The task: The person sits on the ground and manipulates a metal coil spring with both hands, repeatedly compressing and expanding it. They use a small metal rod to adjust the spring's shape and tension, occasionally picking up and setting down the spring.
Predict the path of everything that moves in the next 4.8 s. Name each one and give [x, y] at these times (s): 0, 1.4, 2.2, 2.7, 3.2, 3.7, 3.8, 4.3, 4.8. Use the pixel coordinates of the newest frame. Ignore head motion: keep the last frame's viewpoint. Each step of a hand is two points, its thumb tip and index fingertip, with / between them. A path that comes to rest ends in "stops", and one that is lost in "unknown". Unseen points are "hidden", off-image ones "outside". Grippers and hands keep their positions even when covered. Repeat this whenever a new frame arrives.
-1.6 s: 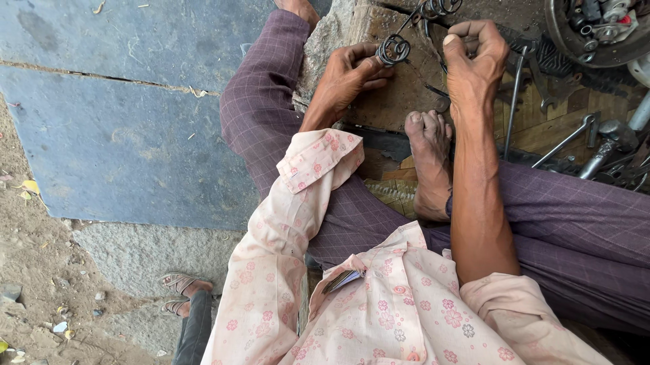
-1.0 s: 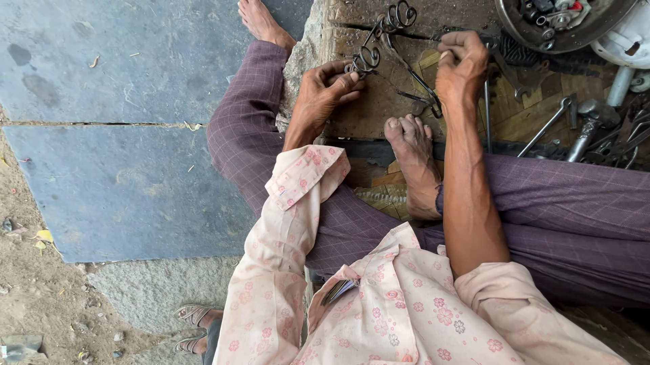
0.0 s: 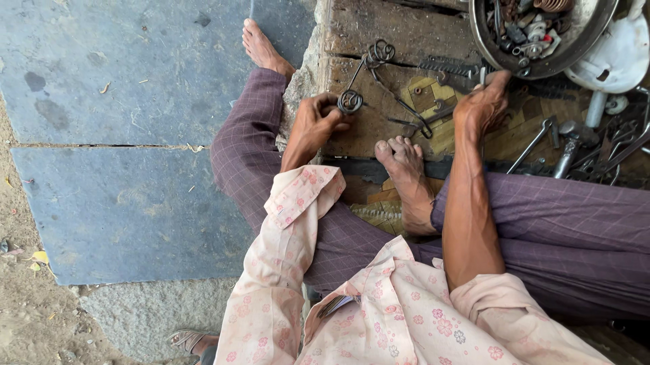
black coil spring assembly with wire frame: [374, 83] [356, 87] stops
blue-handled screwdriver: [482, 77] [481, 62] [475, 52] [467, 52] [464, 34] [469, 69] [462, 80] [445, 89] [445, 89]
left hand: [342, 110]/[348, 101] [318, 49]/[326, 46] [358, 34]/[361, 44] [355, 34]/[362, 43] [350, 46]/[348, 37] [329, 40]/[322, 47] [325, 42]/[319, 51] [337, 71]/[336, 79] [323, 107]/[308, 87]
right hand: [479, 88]/[483, 82] [391, 58]/[391, 54] [383, 55]/[384, 46] [378, 55]/[379, 48] [369, 45]/[369, 37] [398, 39]/[398, 36] [406, 42]/[409, 38] [344, 81]/[344, 68] [371, 100]/[373, 96]

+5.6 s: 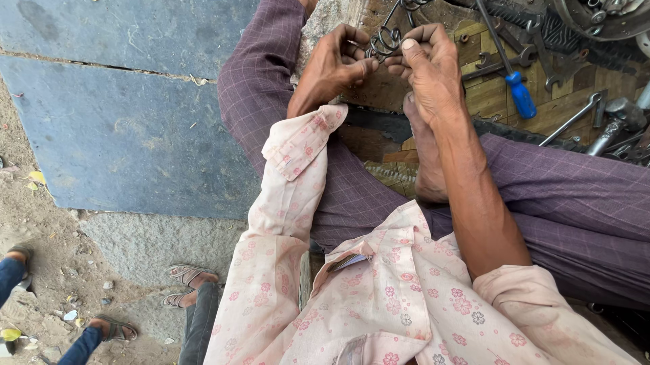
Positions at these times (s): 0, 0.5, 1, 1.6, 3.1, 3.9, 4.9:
left hand: [376, 65]/[365, 43] [374, 53]/[372, 44] [364, 53]/[366, 39] [370, 47]/[369, 30] [369, 44]/[372, 35] [370, 42]/[373, 34] [377, 37]/[381, 32]
right hand: [406, 41]/[408, 37] [413, 39]/[412, 35] [405, 43]/[406, 38] [389, 48]/[396, 45] [413, 33]/[406, 22] [418, 45]/[414, 35] [388, 63]/[399, 63]

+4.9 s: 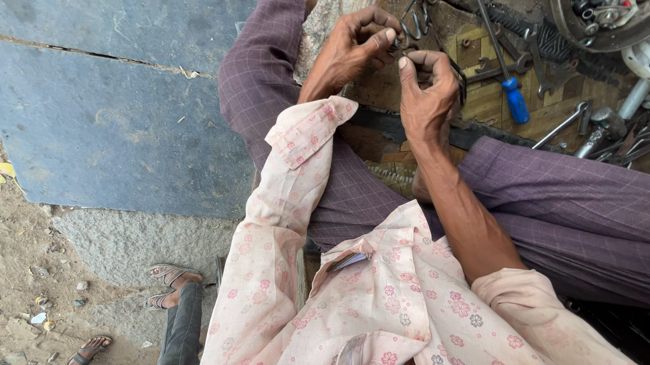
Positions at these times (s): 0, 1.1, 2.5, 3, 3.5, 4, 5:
black coil spring assembly with wire frame: [414, 28] [417, 20] [420, 18] [421, 21] [428, 12] [420, 12] [424, 19]
left hand: [393, 34]/[396, 30] [395, 34]/[389, 36] [389, 24]/[385, 26] [389, 25]/[382, 25] [389, 21]/[383, 22] [383, 27]/[379, 30] [396, 29]/[387, 32]
right hand: [401, 61]/[411, 62] [407, 46]/[411, 37] [416, 66]/[409, 45] [412, 67]/[402, 48] [473, 37]/[475, 24] [457, 47]/[463, 43] [414, 58]/[419, 49]

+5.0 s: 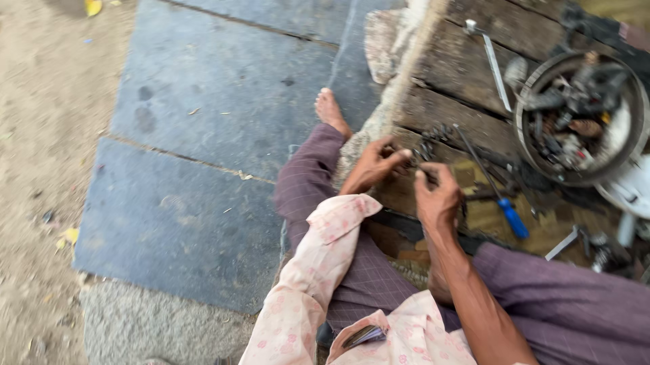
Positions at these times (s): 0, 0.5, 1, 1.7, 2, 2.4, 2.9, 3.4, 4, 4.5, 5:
black coil spring assembly with wire frame: [427, 150] [428, 149] [425, 149] [423, 152] [420, 160] [417, 163] [414, 159] [420, 159] [414, 163] [417, 161] [422, 154]
right hand: [420, 173]/[424, 168] [424, 171]/[426, 167] [417, 169]/[420, 164] [418, 174]/[418, 162] [417, 176]/[419, 160] [414, 178]/[419, 158] [410, 182]/[424, 160] [420, 182]/[423, 165] [419, 179]/[421, 163] stops

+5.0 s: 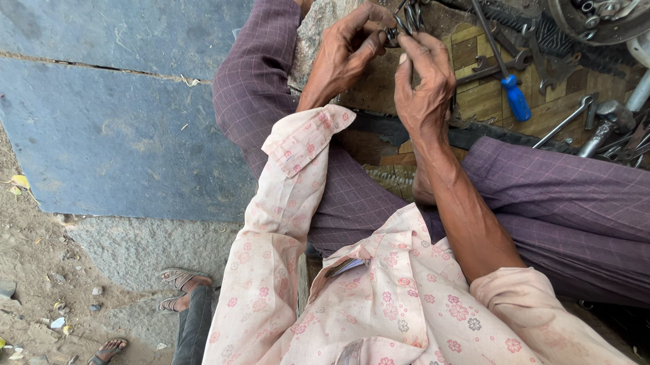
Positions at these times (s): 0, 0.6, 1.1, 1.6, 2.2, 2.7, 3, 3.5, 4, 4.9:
black coil spring assembly with wire frame: [408, 22] [409, 20] [411, 20] [409, 18] [410, 30] [405, 33] [400, 35] [394, 31] [396, 28] [386, 25]
left hand: [382, 36]/[389, 23] [380, 35]/[390, 21] [383, 35]/[388, 26] [376, 33]/[387, 26] [374, 38]/[387, 29] [375, 36]/[386, 30] [377, 35]/[386, 28] [376, 35]/[376, 26] [377, 39]/[370, 17] [366, 19]/[362, 15]
right hand: [406, 57]/[403, 39] [403, 59]/[405, 37] [399, 59]/[401, 39] [431, 30]/[420, 27] [411, 43]/[398, 11] [406, 41]/[399, 10] [402, 28]/[400, 16] [398, 27]/[396, 29] [405, 26]/[401, 19] [394, 14]/outside

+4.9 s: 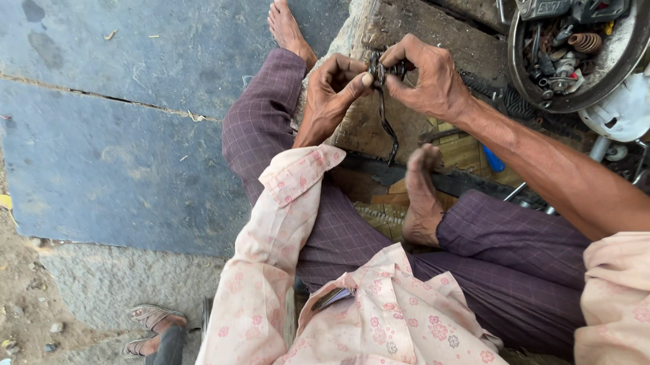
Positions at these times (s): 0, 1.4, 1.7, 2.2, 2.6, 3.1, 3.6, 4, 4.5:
black coil spring assembly with wire frame: [382, 83] [380, 80] [379, 81] [378, 80] [378, 80] [379, 79] [377, 79] [379, 69] [377, 73]
left hand: [366, 77]/[362, 73] [366, 85]/[360, 81] [364, 85]/[362, 77] [364, 85]/[362, 73] [368, 88]/[364, 74] [367, 80]/[362, 78] [359, 77]/[356, 82] [364, 64]/[362, 72] [360, 64]/[367, 68]
right hand: [389, 75]/[391, 63] [388, 80]/[383, 68] [386, 80]/[382, 68] [389, 84]/[383, 70] [390, 82]/[387, 69] [388, 80]/[387, 70] [390, 79]/[389, 66] [390, 68]/[384, 51] [391, 74]/[388, 59]

